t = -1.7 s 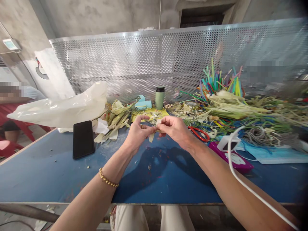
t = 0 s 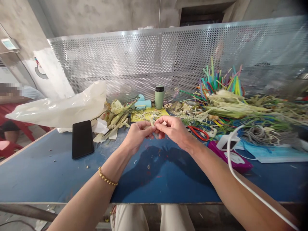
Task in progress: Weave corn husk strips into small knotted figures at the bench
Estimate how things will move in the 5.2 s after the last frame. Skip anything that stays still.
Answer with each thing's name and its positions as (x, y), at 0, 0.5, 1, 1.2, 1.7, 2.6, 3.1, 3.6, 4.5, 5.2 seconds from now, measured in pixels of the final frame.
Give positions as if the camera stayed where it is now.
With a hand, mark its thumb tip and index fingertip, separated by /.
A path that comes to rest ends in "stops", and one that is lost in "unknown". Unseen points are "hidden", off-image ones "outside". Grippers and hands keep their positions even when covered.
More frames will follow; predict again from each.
pale knotted corn husk strips: (155, 126) (157, 128) (157, 129) (157, 129) (156, 128) (157, 131) (157, 130) (157, 129) (156, 131) (159, 138)
left hand: (160, 127)/(157, 131) (161, 130)/(160, 131) (162, 131)/(158, 133) (162, 131)/(158, 133) (160, 129)/(157, 129) (160, 129)/(159, 131) (160, 127)/(157, 128) (161, 128)/(158, 130) (161, 133)/(156, 128) (162, 139)/(164, 138)
right hand: (154, 124)/(156, 127) (153, 123)/(159, 128) (155, 124)/(161, 129) (155, 123)/(162, 129) (155, 122)/(161, 128) (155, 124)/(160, 129) (154, 121)/(160, 128) (156, 121)/(162, 129) (152, 126)/(155, 132) (159, 133)/(155, 133)

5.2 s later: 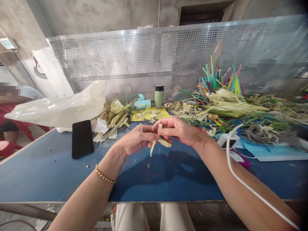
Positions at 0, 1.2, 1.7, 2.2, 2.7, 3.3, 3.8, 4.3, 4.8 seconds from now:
pale knotted corn husk strips: (159, 137) (155, 132) (155, 132) (155, 127) (156, 131) (157, 133) (158, 133) (158, 131) (157, 129)
left hand: (162, 138)/(163, 137) (158, 134)/(155, 134) (160, 131)/(156, 134) (159, 129)/(157, 131) (157, 135)/(157, 131) (162, 131)/(157, 133) (162, 133)/(157, 134) (161, 129)/(157, 132) (162, 134)/(159, 129)
right hand: (159, 132)/(155, 132) (156, 124)/(161, 127) (156, 123)/(160, 126) (158, 122)/(161, 122) (151, 127)/(157, 133) (155, 123)/(160, 130) (156, 123)/(161, 129) (155, 122)/(160, 128) (157, 121)/(159, 125)

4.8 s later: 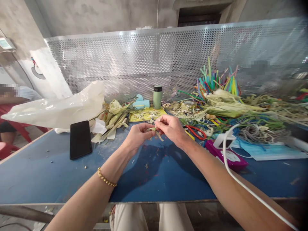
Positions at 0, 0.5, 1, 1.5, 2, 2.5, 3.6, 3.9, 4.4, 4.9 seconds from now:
left hand: (160, 134)/(157, 129) (158, 135)/(154, 125) (152, 133)/(156, 130) (160, 131)/(157, 133) (161, 133)/(157, 135) (159, 127)/(158, 133) (157, 130)/(157, 133) (155, 129)/(152, 131) (151, 128)/(150, 130) (150, 128)/(150, 129)
right hand: (155, 121)/(158, 125) (153, 130)/(155, 133) (154, 125)/(159, 129) (154, 126)/(158, 129) (155, 125)/(160, 129) (155, 124)/(160, 128) (155, 122)/(160, 128) (150, 126)/(154, 131) (152, 129)/(156, 131) (152, 128)/(155, 130)

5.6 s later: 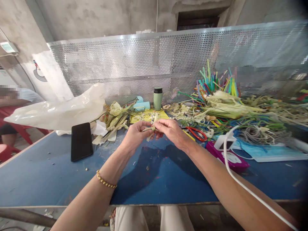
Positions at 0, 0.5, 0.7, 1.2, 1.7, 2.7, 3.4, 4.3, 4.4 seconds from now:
pale knotted corn husk strips: (153, 128) (154, 126) (155, 126) (153, 127) (152, 127) (154, 135) (151, 128) stops
left hand: (157, 131)/(153, 126) (153, 135)/(154, 126) (153, 135)/(154, 125) (153, 133)/(154, 126) (156, 128)/(153, 132) (155, 134)/(152, 133) (154, 129)/(150, 127) (155, 132)/(153, 133) (155, 131)/(154, 132)

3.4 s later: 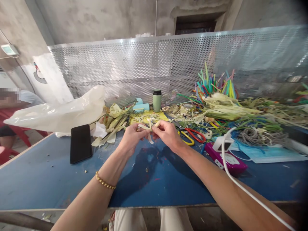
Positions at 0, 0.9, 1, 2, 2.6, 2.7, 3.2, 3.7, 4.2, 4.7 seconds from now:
left hand: (153, 131)/(149, 129) (154, 133)/(152, 135) (154, 133)/(153, 134) (157, 134)/(154, 137) (148, 126)/(145, 127) (149, 126)/(146, 128) (155, 131)/(151, 130) (154, 131)/(151, 132) (153, 131)/(151, 137) (157, 133)/(154, 138)
right hand: (152, 127)/(155, 131) (153, 127)/(155, 132) (153, 128)/(156, 132) (154, 128)/(156, 132) (154, 124)/(157, 132) (151, 127)/(155, 135) (154, 131)/(154, 136) (154, 132)/(152, 137) (153, 133)/(150, 137) (152, 127)/(156, 132)

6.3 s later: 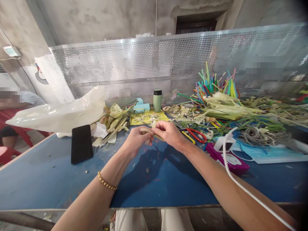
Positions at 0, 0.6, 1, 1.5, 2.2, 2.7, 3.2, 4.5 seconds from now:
pale knotted corn husk strips: (153, 130) (151, 132) (153, 136) (153, 134) (154, 131) (147, 129) (155, 141) (152, 132)
left hand: (155, 135)/(153, 135) (154, 134)/(152, 137) (156, 135)/(154, 138) (155, 132)/(154, 135) (155, 136)/(155, 138) (150, 129)/(149, 130) (158, 138)/(156, 145) (155, 135)/(156, 136)

